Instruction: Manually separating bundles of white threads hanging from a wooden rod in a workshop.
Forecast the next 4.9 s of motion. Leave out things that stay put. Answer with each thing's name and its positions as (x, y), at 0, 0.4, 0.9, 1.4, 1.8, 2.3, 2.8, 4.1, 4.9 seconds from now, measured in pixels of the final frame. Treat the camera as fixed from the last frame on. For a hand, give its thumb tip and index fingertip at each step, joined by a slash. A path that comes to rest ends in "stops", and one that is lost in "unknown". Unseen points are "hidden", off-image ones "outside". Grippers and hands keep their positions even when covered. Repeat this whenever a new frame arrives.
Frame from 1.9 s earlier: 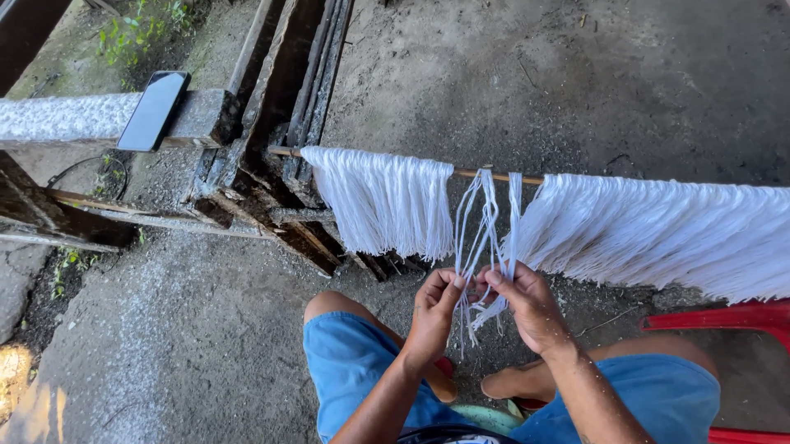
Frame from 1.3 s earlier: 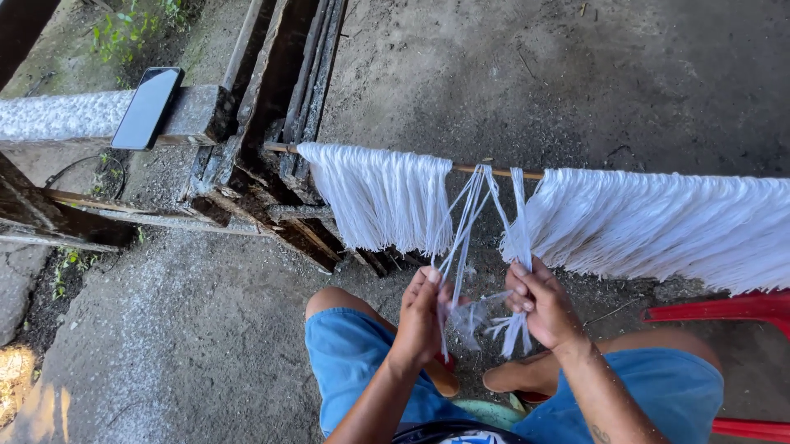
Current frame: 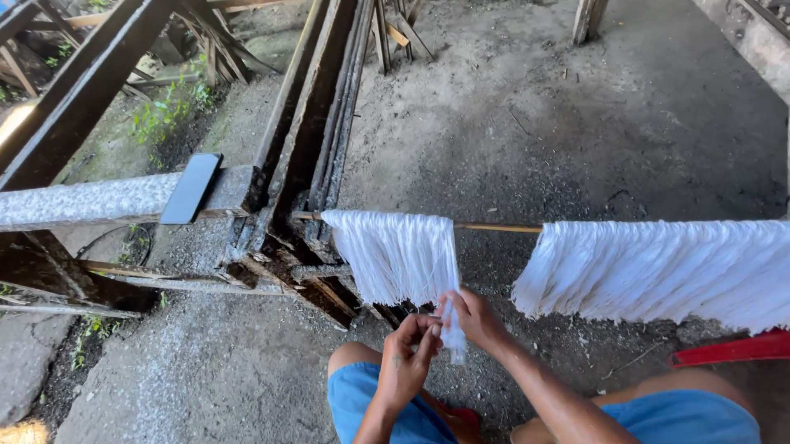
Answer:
small bundle of white threads: (452, 290) (460, 287) (458, 289) (465, 273) hidden hidden hidden hidden hidden
small bundle of white threads: hidden hidden hidden hidden hidden (525, 255) (499, 255) (512, 269) (493, 280)
left hand: (437, 327)/(440, 333) (471, 305)/(468, 313) (458, 316)/(454, 316) (443, 304)/(434, 288) (479, 248)/(472, 228) (510, 243)/(510, 244) (507, 240)/(498, 247) (519, 244)/(516, 241) (493, 240)/(495, 246)
right hand: (450, 291)/(439, 305) (472, 332)/(481, 344) (486, 312)/(487, 315) (482, 355)/(476, 356) (502, 421)/(500, 420) (517, 415)/(518, 419) (512, 375)/(504, 367) (526, 249)/(528, 249) (510, 282)/(495, 252)

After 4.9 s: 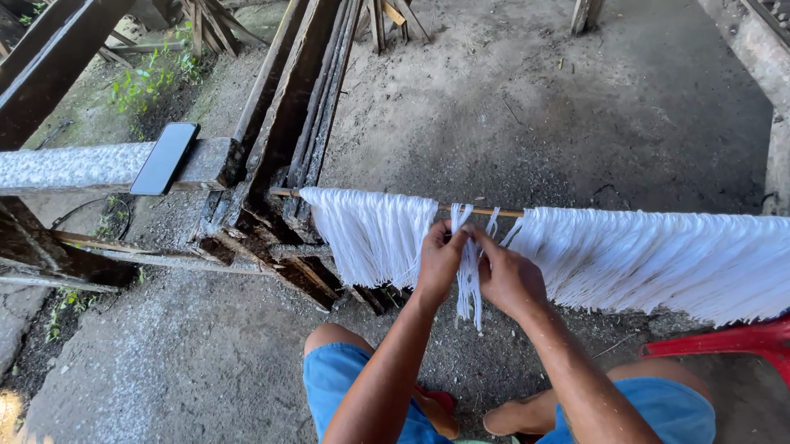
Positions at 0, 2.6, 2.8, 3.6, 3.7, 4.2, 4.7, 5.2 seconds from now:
small bundle of white threads: (468, 265) hidden (468, 260) (466, 273) (460, 274) (459, 277) (458, 278) (463, 273)

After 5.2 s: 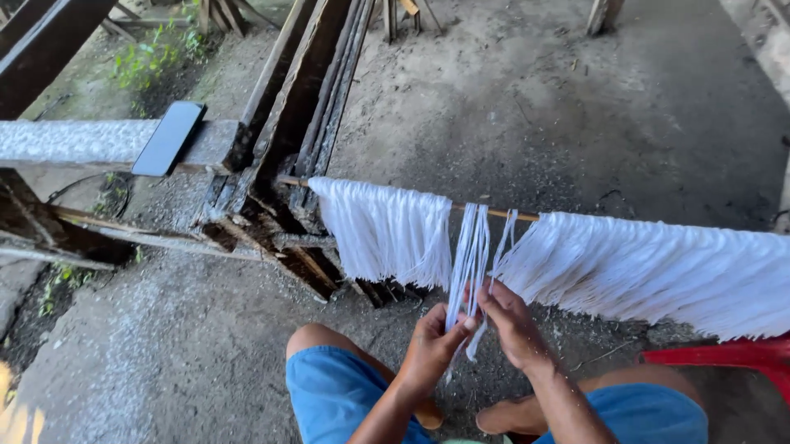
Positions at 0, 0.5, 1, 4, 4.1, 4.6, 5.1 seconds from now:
small bundle of white threads: (469, 271) (465, 272) (476, 273) (496, 260) (497, 261) (487, 264) (426, 227)
left hand: (470, 316)/(465, 323) (450, 306)/(454, 300) (449, 300)/(455, 298) (459, 304)/(456, 308) (446, 302)/(443, 307) (472, 281)/(468, 270) (421, 240)/(427, 242)

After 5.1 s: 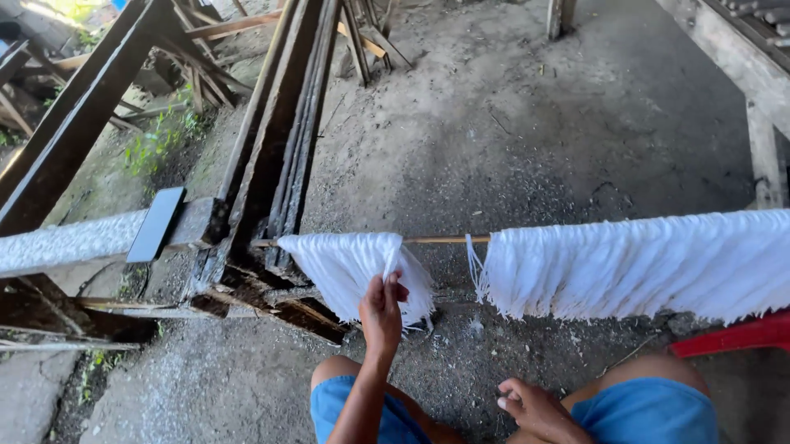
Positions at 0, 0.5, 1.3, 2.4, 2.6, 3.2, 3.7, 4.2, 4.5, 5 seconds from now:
small bundle of white threads: hidden (479, 257) (471, 261) (435, 278) (440, 281) (446, 303) (440, 297) stops
left hand: (391, 278)/(400, 278) (490, 258)/(483, 268) (474, 256)/(475, 261) (448, 266)/(452, 261) (446, 263)/(456, 259) (441, 336)/(447, 324) (434, 321)/(430, 324) (429, 333)/(430, 334) (436, 336)/(438, 345) (425, 347)/(435, 362)
right hand: (500, 401)/(497, 391) (497, 408)/(502, 411) (495, 409)/(498, 411) (514, 260)/(514, 263) (524, 275)/(531, 262) (445, 307)/(442, 305) (471, 309)/(474, 315) (454, 315)/(450, 315) (439, 327)/(435, 322) (486, 309)/(483, 308)

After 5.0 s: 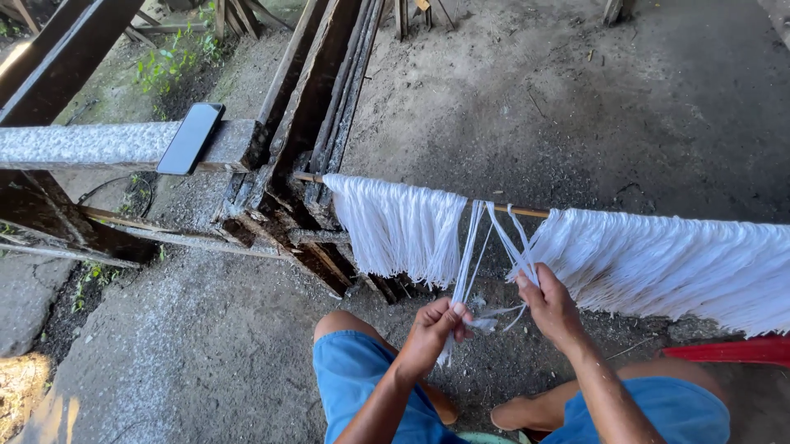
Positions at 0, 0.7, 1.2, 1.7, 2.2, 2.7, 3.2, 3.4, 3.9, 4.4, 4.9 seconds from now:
small bundle of white threads: (475, 261) (483, 251) (443, 240) hidden hidden hidden hidden hidden hidden hidden hidden
small bundle of white threads: hidden hidden hidden (538, 237) (533, 236) (491, 259) (510, 259) (512, 256) (521, 270) (517, 273) (515, 266)
left hand: (462, 307)/(469, 323) (492, 294)/(490, 289) (484, 224)/(480, 216) (523, 219)/(513, 199) (514, 212)/(511, 214) (484, 305)/(491, 315) (473, 292)/(484, 280) (491, 278)/(494, 277) (503, 298)/(500, 299) (486, 285)/(481, 283) (505, 277)/(499, 281)
right hand: (519, 281)/(514, 280) (473, 299)/(461, 302) (508, 377)/(503, 381) (506, 387)/(508, 391) (505, 387)/(507, 391) (522, 291)/(517, 277) (506, 280)/(493, 282) (501, 291)/(508, 299) (516, 291)/(511, 287) (517, 288)/(520, 289) (522, 295)/(521, 297)

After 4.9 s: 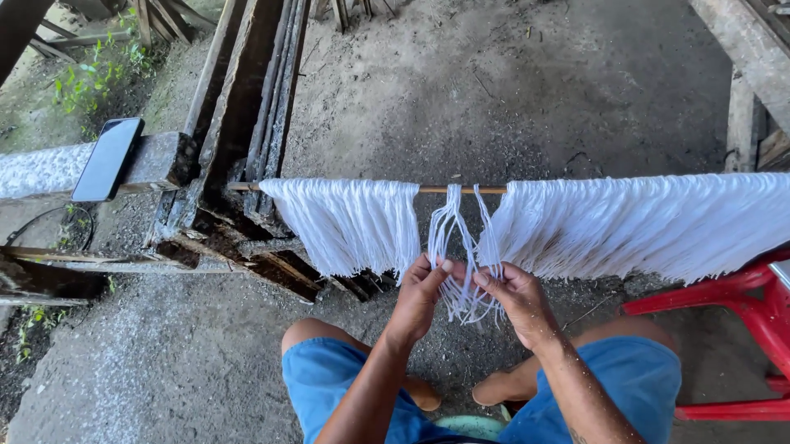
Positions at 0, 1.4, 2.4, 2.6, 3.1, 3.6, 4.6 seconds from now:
small bundle of white threads: (458, 249) (446, 252) (441, 240) (430, 195) (381, 227) hidden hidden
small bundle of white threads: hidden hidden hidden hidden hidden (480, 221) (439, 229)
left hand: (455, 261)/(451, 265) (448, 269)/(453, 277) (426, 366)/(429, 367) (402, 338)/(409, 336) (457, 253)/(461, 245) (465, 210)/(462, 208) (282, 252)/(283, 245)
right hand: (476, 275)/(476, 277) (500, 264)/(496, 264) (461, 239)/(457, 216) (435, 213)/(430, 216) (420, 318)/(421, 319) (471, 367)/(469, 365) unknown

